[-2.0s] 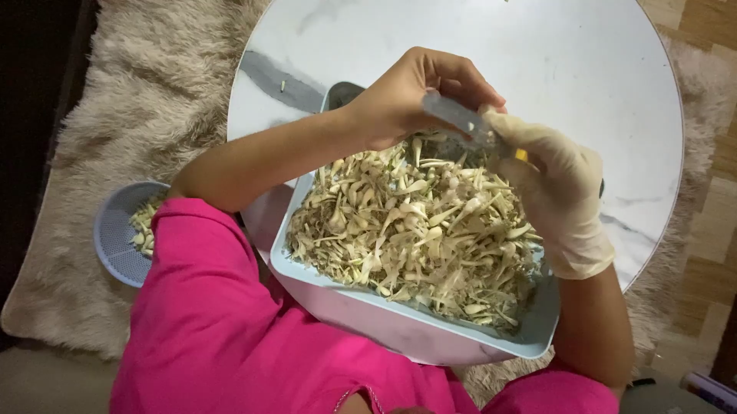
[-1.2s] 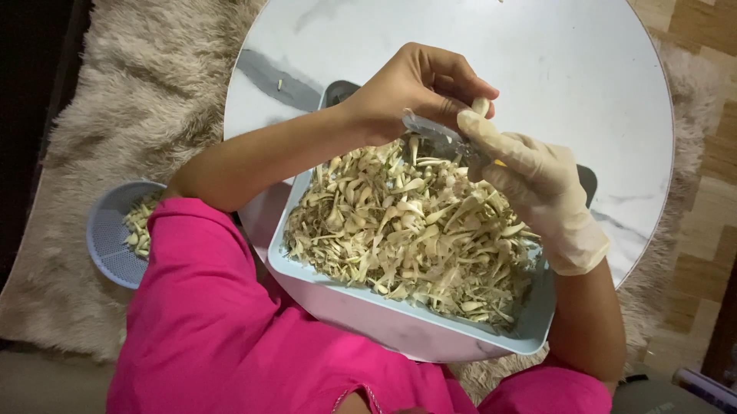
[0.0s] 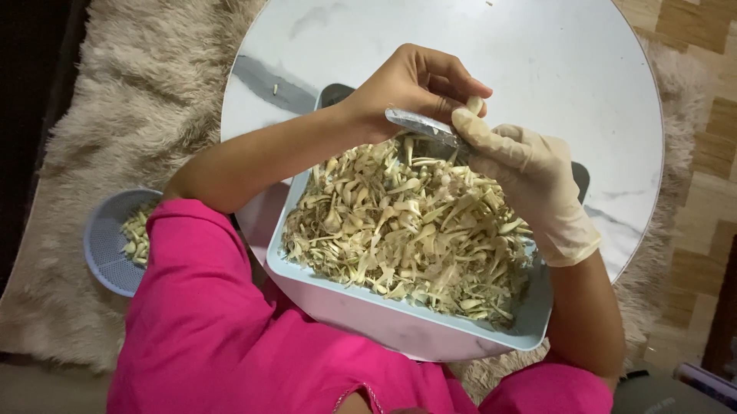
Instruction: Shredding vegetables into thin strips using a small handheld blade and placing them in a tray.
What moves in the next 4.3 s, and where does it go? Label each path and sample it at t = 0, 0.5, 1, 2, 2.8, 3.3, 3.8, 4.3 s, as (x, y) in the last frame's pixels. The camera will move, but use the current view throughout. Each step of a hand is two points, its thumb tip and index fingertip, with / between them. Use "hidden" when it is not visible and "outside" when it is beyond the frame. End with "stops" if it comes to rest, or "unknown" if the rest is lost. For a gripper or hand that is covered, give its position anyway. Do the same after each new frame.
small knife with yellow handle: (453, 138) (454, 137) (457, 139) (465, 144) stops
pale garlic clove: (474, 106) (476, 105) (473, 110) (473, 112) (473, 119) stops
left hand: (469, 118)/(482, 95) (471, 118)/(484, 95) (468, 122)/(480, 102) (456, 119)/(477, 104) (469, 122)/(476, 108) (465, 125)/(476, 106) (465, 128)/(474, 106) (457, 124)/(470, 108)
right hand: (467, 173)/(465, 132) (474, 170)/(473, 137) (476, 177)/(478, 144) (490, 182)/(479, 133) (477, 183)/(485, 146) (485, 183)/(477, 128) (470, 180)/(478, 138) (472, 169)/(477, 145)

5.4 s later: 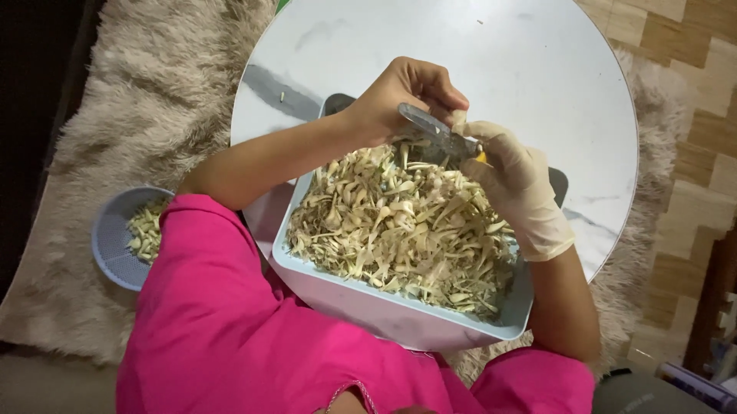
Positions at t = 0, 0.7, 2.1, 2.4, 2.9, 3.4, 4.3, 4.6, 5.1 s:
small knife with yellow handle: (454, 140) (452, 143) (455, 144) (451, 143) (480, 113) (469, 123) (472, 120) (464, 124) (480, 118)
pale garlic clove: (459, 120) (454, 123) (457, 117) (457, 121) (459, 121) (463, 103) (471, 105) (461, 107) (455, 122)
left hand: (449, 123)/(455, 106) (448, 124)/(453, 105) (456, 121)/(463, 103) (453, 124)/(459, 110) (453, 119)/(462, 103) (451, 111)/(460, 95) (456, 122)/(468, 97) (451, 113)/(452, 99) (455, 123)/(459, 105)
right hand: (462, 173)/(465, 129) (458, 172)/(462, 137) (448, 173)/(456, 130) (462, 166)/(463, 140) (488, 161)/(502, 130) (477, 162)/(491, 127) (474, 162)/(487, 118) (472, 169)/(486, 129) (482, 159)/(498, 121)

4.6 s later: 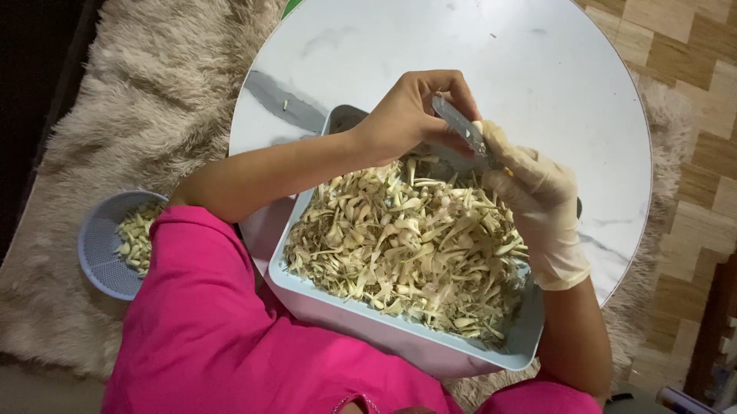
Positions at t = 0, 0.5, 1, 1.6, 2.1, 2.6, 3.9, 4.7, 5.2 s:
small knife with yellow handle: (480, 145) (495, 139) (485, 152) (496, 141) (491, 146) (494, 142) (489, 146) (481, 152) (482, 161)
pale garlic clove: (478, 128) (473, 143) (479, 130) (476, 146) (483, 128) (483, 133) (484, 128) (475, 137) (483, 147)
left hand: (467, 132)/(470, 120) (472, 144)/(477, 127) (473, 143)/(478, 116) (470, 150)/(481, 132) (478, 133)/(482, 114) (469, 130)/(468, 120) (471, 145)/(475, 127) (475, 156)/(474, 126) (481, 170)/(464, 152)
right hand: (485, 189)/(503, 152) (496, 180)/(515, 144) (491, 187)/(505, 118) (500, 176)/(511, 133) (494, 185)/(501, 129) (508, 160)/(494, 131) (495, 187)/(504, 142) (485, 194)/(485, 135) (489, 193)/(485, 157)

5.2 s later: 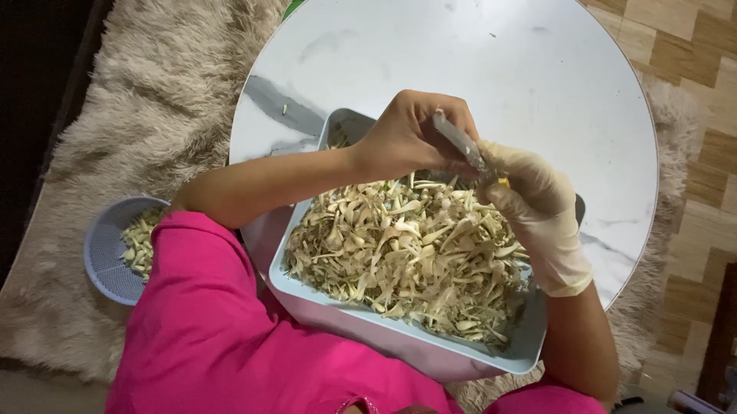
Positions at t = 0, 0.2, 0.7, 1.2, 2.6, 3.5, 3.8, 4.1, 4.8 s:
left hand: (478, 171)/(461, 153) (475, 162)/(466, 141) (477, 164)/(469, 145) (473, 171)/(466, 155) (482, 180)/(485, 148) (474, 175)/(484, 151) (475, 174)/(488, 148) (475, 171)/(492, 148) (475, 161)/(475, 137)
right hand: (487, 193)/(483, 158) (479, 203)/(481, 142) (480, 203)/(482, 162) (485, 199)/(495, 170) (485, 188)/(494, 158) (463, 191)/(479, 165) (463, 187)/(481, 163) (471, 188)/(490, 165) (484, 201)/(491, 135)

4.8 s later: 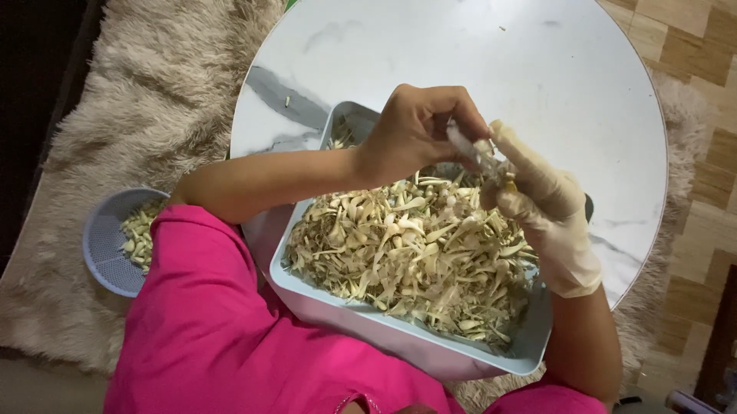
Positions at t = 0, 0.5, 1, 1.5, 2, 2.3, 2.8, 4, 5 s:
small knife with yellow handle: (488, 162) (495, 149) (501, 146) (482, 171) (490, 155) (519, 144) (508, 147) (506, 146) (481, 154)
pale garlic clove: (484, 148) (493, 142) (502, 136) (484, 146) (486, 148) (487, 149) (491, 144) (489, 154) (489, 145)
left hand: (485, 158)/(485, 134) (485, 163)/(493, 143) (469, 155)/(488, 137) (486, 171)/(492, 133) (482, 158)/(501, 125) (478, 164)/(503, 137) (480, 159)/(501, 132) (477, 174)/(487, 147) (475, 156)/(496, 131)
right hand: (493, 200)/(501, 131) (506, 190)/(516, 152) (512, 190)/(523, 154) (484, 203)/(496, 168) (488, 195)/(508, 157) (518, 180)/(532, 144) (506, 186)/(515, 149) (500, 183)/(512, 132) (482, 185)/(502, 125)

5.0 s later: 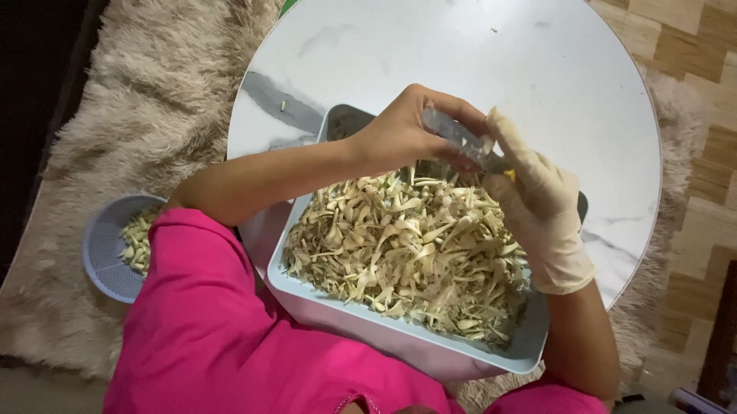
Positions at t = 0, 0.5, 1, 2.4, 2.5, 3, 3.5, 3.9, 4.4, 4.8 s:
small knife with yellow handle: (479, 153) (494, 138) (494, 143) (476, 162) (475, 159) (490, 150) (499, 145) (468, 163) (471, 162) (506, 152)
pale garlic clove: (486, 144) (487, 154) (487, 152) (483, 149) (482, 148) (478, 163) stops
left hand: (473, 155)/(493, 130) (476, 161)/(491, 143) (480, 163)/(494, 141) (471, 165)/(485, 141) (469, 171)/(484, 141) (471, 185)/(484, 151) (476, 182)/(490, 144) (470, 164)/(482, 142) (470, 178)/(474, 158) (475, 178)/(488, 160)
right hand: (480, 183)/(499, 123) (496, 177)/(507, 133) (506, 184)/(512, 153) (486, 193)/(496, 152) (483, 189)/(494, 137) (490, 179)/(488, 142) (494, 175)/(500, 134) (471, 193)/(486, 124) (469, 195)/(476, 153) (494, 183)/(498, 148)

